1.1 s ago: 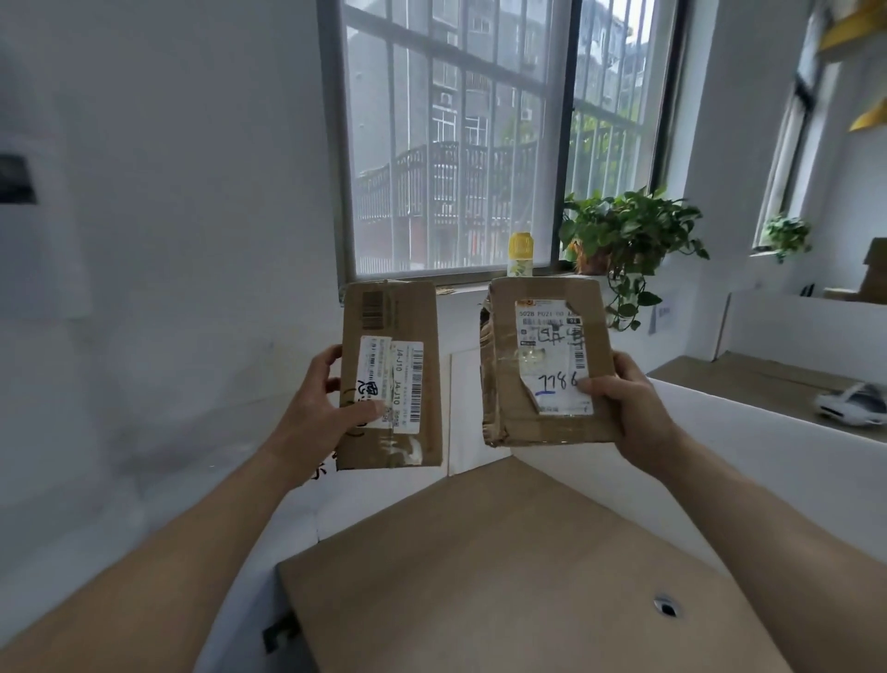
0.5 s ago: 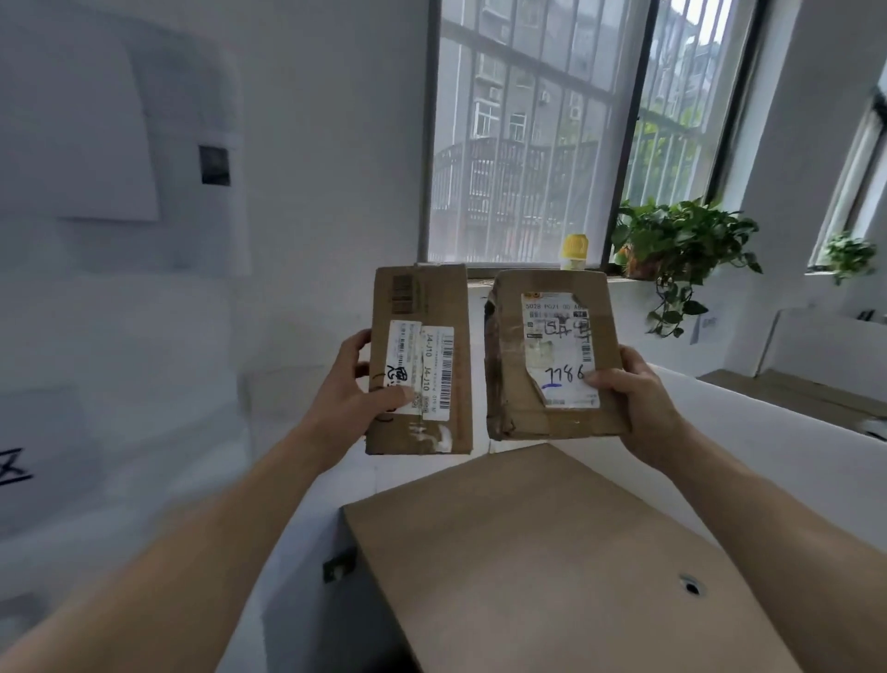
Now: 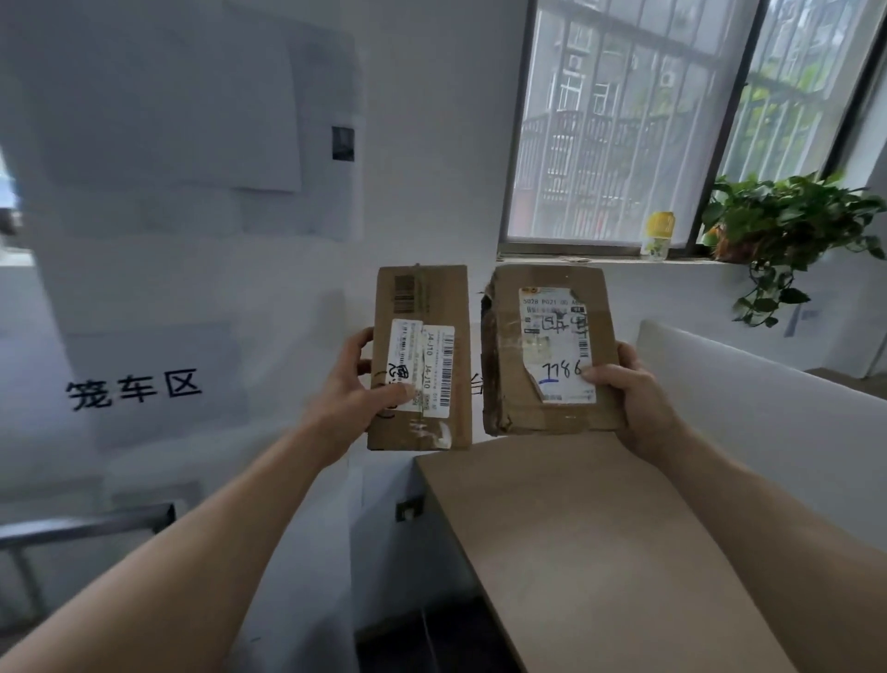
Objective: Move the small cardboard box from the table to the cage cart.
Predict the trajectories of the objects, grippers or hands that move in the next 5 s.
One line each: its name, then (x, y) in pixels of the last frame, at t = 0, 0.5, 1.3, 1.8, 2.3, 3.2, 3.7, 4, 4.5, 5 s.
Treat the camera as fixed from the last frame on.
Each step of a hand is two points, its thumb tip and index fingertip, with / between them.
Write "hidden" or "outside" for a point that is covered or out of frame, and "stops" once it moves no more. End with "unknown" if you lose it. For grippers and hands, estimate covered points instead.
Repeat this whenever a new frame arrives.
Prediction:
narrow cardboard box with barcode label: (421, 358) (380, 395) (326, 520) (227, 670) outside hidden hidden hidden hidden hidden
wide cardboard box with torn handwritten label: (552, 350) (492, 373) (431, 471) (363, 558) outside hidden hidden hidden outside outside
left hand: (411, 393)/(385, 335) (374, 433)/(341, 374) (337, 562)/(273, 508) outside/(151, 671) outside unknown
right hand: (580, 380)/(582, 348) (518, 398)/(514, 371) (463, 490)/(448, 463) (398, 572)/(382, 532) outside unknown

